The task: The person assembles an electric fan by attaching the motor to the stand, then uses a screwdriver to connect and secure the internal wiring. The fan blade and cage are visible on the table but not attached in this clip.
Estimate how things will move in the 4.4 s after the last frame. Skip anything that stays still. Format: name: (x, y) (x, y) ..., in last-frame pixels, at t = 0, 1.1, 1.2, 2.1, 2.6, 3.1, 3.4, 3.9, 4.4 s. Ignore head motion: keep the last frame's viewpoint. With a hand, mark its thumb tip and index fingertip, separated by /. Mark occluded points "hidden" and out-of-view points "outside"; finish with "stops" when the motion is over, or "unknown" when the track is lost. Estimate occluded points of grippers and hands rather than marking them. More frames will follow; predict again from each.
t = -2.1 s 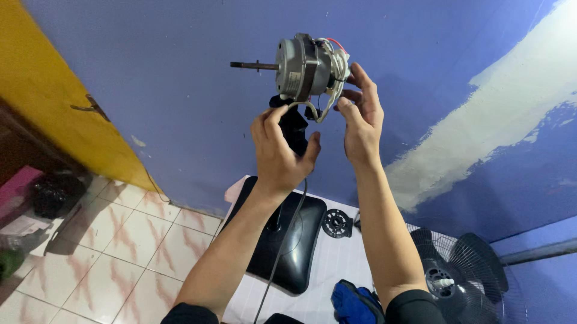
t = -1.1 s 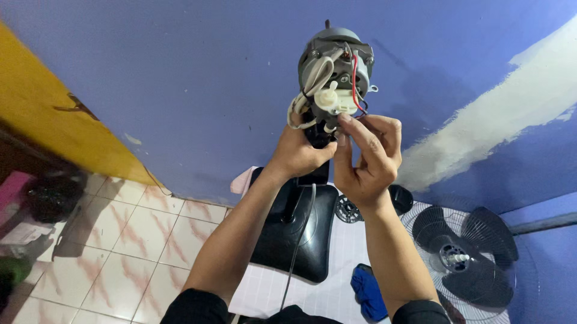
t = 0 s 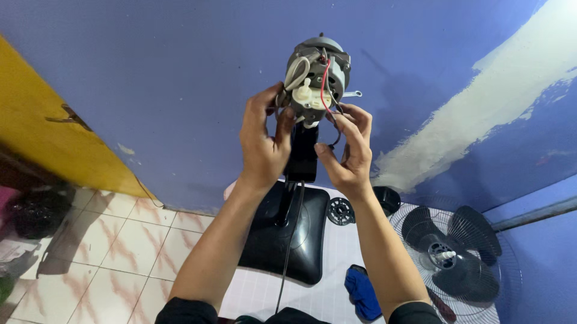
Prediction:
left hand: (290, 109)/(277, 88) (287, 108)/(291, 90) (284, 111)/(287, 94) (311, 127)/(304, 122) (309, 122)/(297, 117) (317, 91)/(307, 82) (322, 75)/(310, 81) (313, 86)/(304, 78) (304, 135)/(314, 122)
right hand: (319, 146)/(330, 116) (356, 102)/(356, 85) (358, 107)/(357, 98) (319, 128)/(322, 118) (321, 125)/(324, 117) (316, 124)/(323, 117) (317, 125)/(322, 115) (325, 127)/(323, 118) (320, 128)/(319, 122)

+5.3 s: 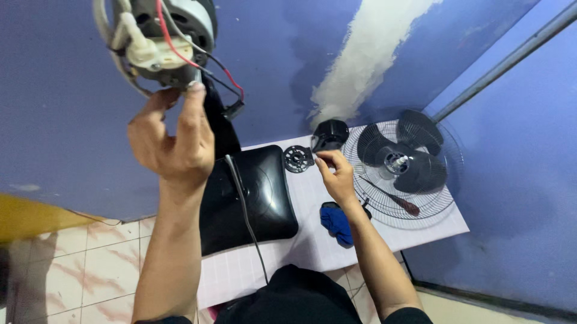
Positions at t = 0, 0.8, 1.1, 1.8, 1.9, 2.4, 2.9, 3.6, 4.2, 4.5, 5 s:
grey fan motor with wires: (162, 36) (180, 68) (186, 46) stops
blue and black cloth: (337, 222) (338, 220) (339, 221) (341, 226) (342, 225) (337, 225) (338, 227) (336, 225) (328, 226) (328, 231) (331, 232)
left hand: (193, 88)/(196, 83) (195, 99)/(189, 91) (225, 124)/(217, 121) (345, 196)/(344, 195) (343, 193)/(343, 191) (341, 194)/(343, 192) (343, 196)/(344, 191) (336, 194)/(335, 191) (330, 189)/(327, 184) (327, 188)/(327, 183) (320, 185)/(317, 181)
right hand: (317, 161)/(319, 155) (351, 213)/(355, 203) (352, 214)/(354, 204) (355, 214)/(360, 201) (354, 214)/(356, 201) (351, 216)/(350, 200) (351, 219)/(348, 204) (351, 216)/(350, 201) (345, 206)/(345, 195) (343, 209)/(343, 207) (329, 188)/(326, 184)

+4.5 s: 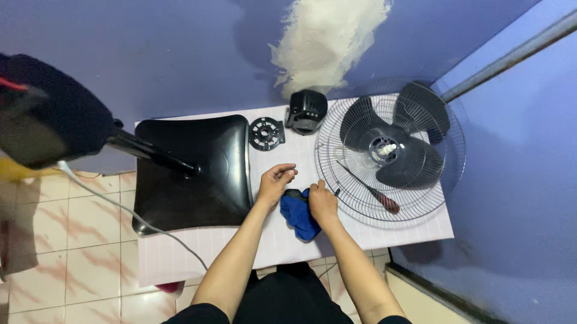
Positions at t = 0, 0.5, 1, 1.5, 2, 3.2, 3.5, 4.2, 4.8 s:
screwdriver with dark red handle: (371, 189) (371, 189) (371, 189) (371, 189) (371, 189) (371, 189) (371, 189) (371, 189) (358, 193)
small metal screw: (295, 170) (267, 176) (147, 185) (96, 185) (257, 187) hidden hidden hidden (316, 174)
left hand: (293, 172)/(295, 166) (269, 176)/(267, 170) (138, 188)/(140, 176) (81, 192)/(89, 186) (253, 189)/(256, 185) (331, 181)/(323, 172) (329, 178)/(324, 172) (316, 175)/(313, 169) (312, 176)/(311, 170)
right hand: (315, 194)/(316, 191) (270, 185)/(267, 181) (159, 186)/(153, 183) (111, 188)/(103, 185) (268, 197)/(268, 189) (330, 204)/(338, 190) (331, 207)/(339, 192) (369, 204)/(391, 200) (366, 214)/(379, 213)

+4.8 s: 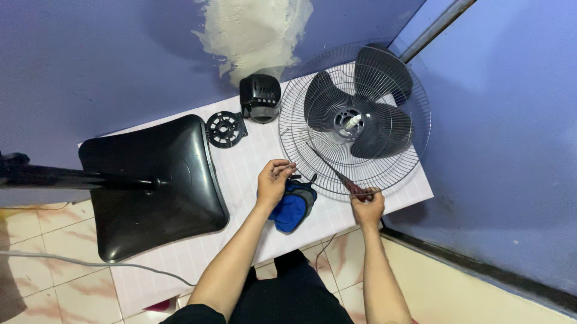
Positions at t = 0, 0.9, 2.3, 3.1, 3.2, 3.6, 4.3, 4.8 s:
screwdriver with dark red handle: (341, 176) (304, 242) (169, 236) (58, 208) (57, 208) (54, 207) (69, 196) (69, 197)
small metal screw: (294, 166) (242, 189) (22, 260) outside outside outside hidden hidden
left hand: (290, 169)/(288, 162) (239, 196)/(243, 186) (9, 266)/(23, 252) outside outside outside outside outside
right hand: (352, 195)/(365, 191) (320, 261)/(327, 253) (201, 242)/(192, 227) (93, 239)/(81, 220) (89, 238)/(77, 220) (83, 238)/(69, 220) (91, 228)/(96, 209) (92, 227)/(104, 206)

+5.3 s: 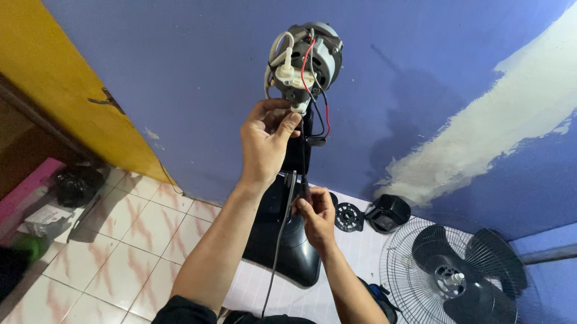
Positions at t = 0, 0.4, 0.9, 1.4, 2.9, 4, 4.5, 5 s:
screwdriver with dark red handle: (305, 178) (303, 178) (300, 181) (297, 183) (295, 183) stops
right hand: (302, 201)/(305, 194) (297, 202)/(303, 195) (292, 202)/(300, 195) (288, 200)/(295, 192) (297, 202)/(287, 195) (288, 207)/(289, 196) (282, 210)/(288, 207) (297, 204)/(283, 201)

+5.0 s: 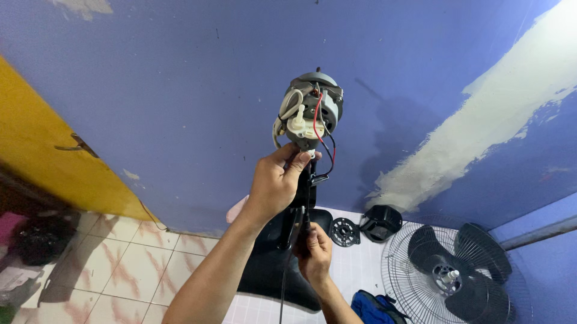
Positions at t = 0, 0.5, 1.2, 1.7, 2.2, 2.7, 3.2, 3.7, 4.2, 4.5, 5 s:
right hand: (314, 230)/(299, 228) (307, 228)/(304, 218) (307, 231)/(307, 219) (309, 234)/(297, 227) (299, 231)/(307, 231) (302, 233)/(298, 224) (302, 233)/(299, 222) (298, 230)/(305, 226) (301, 227)/(308, 229) (298, 230)/(302, 229) (300, 228)/(299, 223)

